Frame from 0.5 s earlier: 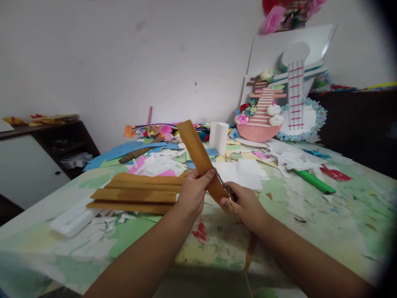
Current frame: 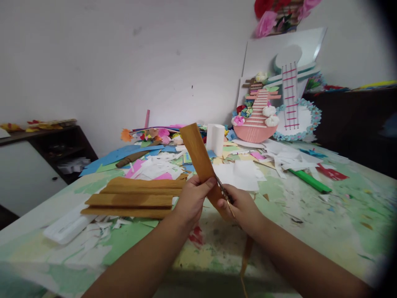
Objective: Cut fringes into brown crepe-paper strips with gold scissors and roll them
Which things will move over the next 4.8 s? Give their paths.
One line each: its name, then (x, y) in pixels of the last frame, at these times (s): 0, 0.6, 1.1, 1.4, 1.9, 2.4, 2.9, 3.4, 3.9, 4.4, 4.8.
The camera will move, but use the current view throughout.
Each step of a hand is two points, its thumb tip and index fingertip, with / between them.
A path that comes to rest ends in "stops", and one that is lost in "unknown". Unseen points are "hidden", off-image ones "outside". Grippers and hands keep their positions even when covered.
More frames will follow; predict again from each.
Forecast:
brown crepe-paper strip: (205, 171) (205, 169) (206, 173) (207, 172) (213, 175) (213, 174) (220, 178) (224, 181) (225, 184) (227, 185) (229, 188)
gold scissors: (224, 193) (224, 193) (223, 193) (224, 192) (228, 195) (228, 196) (235, 196) (238, 193) (238, 190) (242, 187) (244, 187)
left hand: (215, 179)/(216, 175) (217, 179)/(217, 177) (216, 179)/(215, 177) (217, 183)/(217, 180) (223, 188)/(223, 190) (223, 188)/(223, 188) (229, 193)/(229, 193) (234, 198)/(233, 197) (236, 199)/(235, 199) (238, 198)/(236, 204) (238, 202)/(236, 209)
right hand: (216, 199)/(215, 195) (217, 200)/(215, 200) (215, 198)/(218, 198) (218, 200)/(217, 198) (220, 201)/(219, 200) (220, 201)/(218, 199) (224, 201)/(223, 196) (229, 200)/(225, 193) (229, 198)/(225, 191) (235, 192)/(230, 192) (237, 190)/(229, 188)

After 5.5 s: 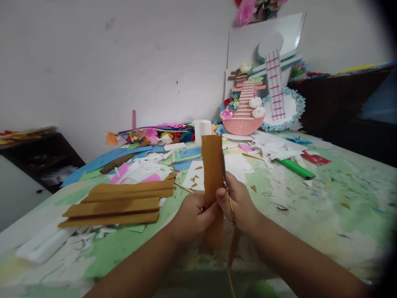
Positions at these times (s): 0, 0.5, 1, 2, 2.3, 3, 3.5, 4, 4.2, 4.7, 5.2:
brown crepe-paper strip: (213, 189) (217, 191) (220, 196) (205, 187) (210, 189) (196, 173) (221, 210) (217, 202) (215, 203) (213, 207) (214, 207)
gold scissors: (226, 184) (233, 177) (234, 174) (240, 163) (235, 169) (242, 162) (235, 177) (236, 181) stops
left hand: (222, 204)/(224, 215) (223, 208)/(227, 217) (224, 212)/(224, 223) (216, 190)/(215, 190) (220, 197)/(220, 195) (201, 179)/(202, 178) (199, 184)/(200, 178) (222, 242)/(231, 219) (224, 256)/(231, 229) (235, 267)/(233, 260) (221, 268)/(230, 260)
right hand: (214, 190)/(212, 181) (223, 181)/(219, 181) (220, 180)/(219, 172) (227, 163)/(229, 171) (221, 171)/(226, 167) (235, 172)/(241, 165) (236, 178)/(235, 169) (234, 271)/(223, 232) (231, 271)/(222, 239) (239, 267)/(229, 258) (237, 265)/(227, 258)

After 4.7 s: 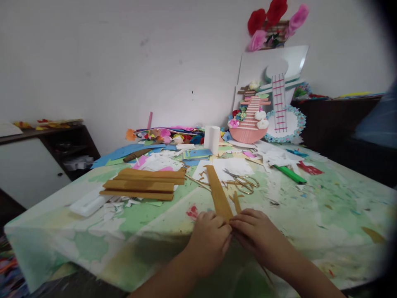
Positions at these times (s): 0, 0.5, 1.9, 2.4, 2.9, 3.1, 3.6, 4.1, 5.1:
brown crepe-paper strip: (218, 195) (219, 195) (201, 201) (209, 199) (206, 198) (206, 199) (205, 199) (205, 198) (206, 202)
left hand: (233, 236)/(232, 233) (222, 236)/(230, 232) (197, 232)/(202, 229) (201, 233)/(200, 213) (201, 233)/(203, 220) (203, 239)/(206, 226) (205, 242)/(207, 228) (207, 242)/(209, 227) (207, 244)/(212, 229)
right hand: (236, 234)/(229, 229) (234, 235)/(227, 231) (215, 236)/(206, 235) (213, 221)/(213, 228) (211, 218)/(212, 222) (211, 218)/(214, 223) (210, 218)/(212, 223) (209, 219)/(213, 224) (220, 241)/(209, 227)

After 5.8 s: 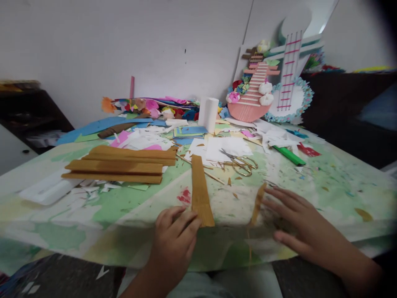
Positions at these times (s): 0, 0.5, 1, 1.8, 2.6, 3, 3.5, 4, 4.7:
brown crepe-paper strip: (200, 190) (190, 203) (256, 156) (228, 137) (213, 121) (198, 123) (187, 129) (187, 134) (173, 124)
gold scissors: (235, 161) (235, 161) (235, 161) (235, 161) (235, 161) (235, 161) (236, 159) (235, 157) (217, 159)
left hand: (194, 226)/(202, 220) (191, 248)/(200, 241) (212, 206)/(212, 193) (222, 175)/(220, 173) (213, 148)/(212, 146) (211, 154)/(209, 155) (206, 151)/(205, 148) (206, 150)/(205, 148) (202, 144)/(201, 142)
right hand: (270, 227)/(259, 198) (202, 229)/(206, 213) (221, 204)/(226, 188) (232, 183)/(229, 180) (212, 157)/(212, 161) (223, 159)/(221, 163) (237, 163)/(243, 166) (239, 162)/(245, 164) (214, 173)/(218, 168)

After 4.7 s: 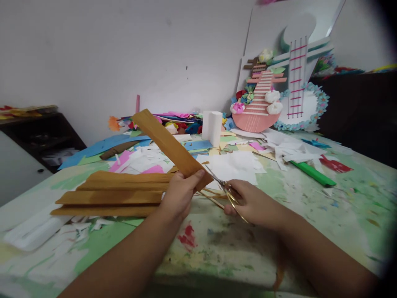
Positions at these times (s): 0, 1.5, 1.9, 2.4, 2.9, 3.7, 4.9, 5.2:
brown crepe-paper strip: (172, 149) (151, 146) (151, 145) (157, 145) (170, 146) (173, 147) (167, 147) (169, 147)
right hand: (222, 207)/(226, 196) (222, 213)/(229, 201) (222, 215)/(227, 200) (222, 209)/(228, 204) (223, 208)/(229, 204) (223, 212)/(232, 207) (226, 204)/(230, 207) (224, 203)/(231, 206)

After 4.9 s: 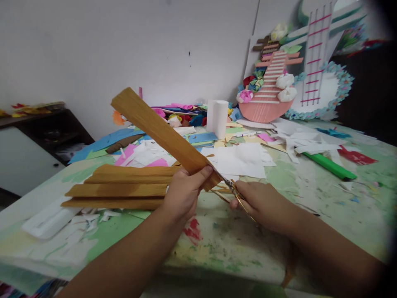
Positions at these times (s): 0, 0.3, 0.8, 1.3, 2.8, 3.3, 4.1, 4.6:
brown crepe-paper strip: (167, 138) (170, 138) (178, 140) (183, 143) (211, 147) (204, 153) (197, 149) (180, 148)
gold scissors: (230, 185) (231, 184) (231, 184) (232, 185) (259, 161) (257, 162) (251, 166) (235, 180)
left hand: (212, 167)/(213, 161) (212, 167)/(213, 162) (218, 173)/(219, 166) (220, 174)/(221, 167) (233, 189)/(239, 174) (228, 180)/(229, 173) (224, 177)/(228, 171) (208, 164)/(206, 161)
right hand: (232, 198)/(237, 201) (230, 198)/(237, 200) (228, 198)/(236, 199) (227, 201)/(236, 200) (236, 180)/(244, 179) (234, 187)/(243, 183) (232, 185)/(242, 185) (228, 192)/(242, 196)

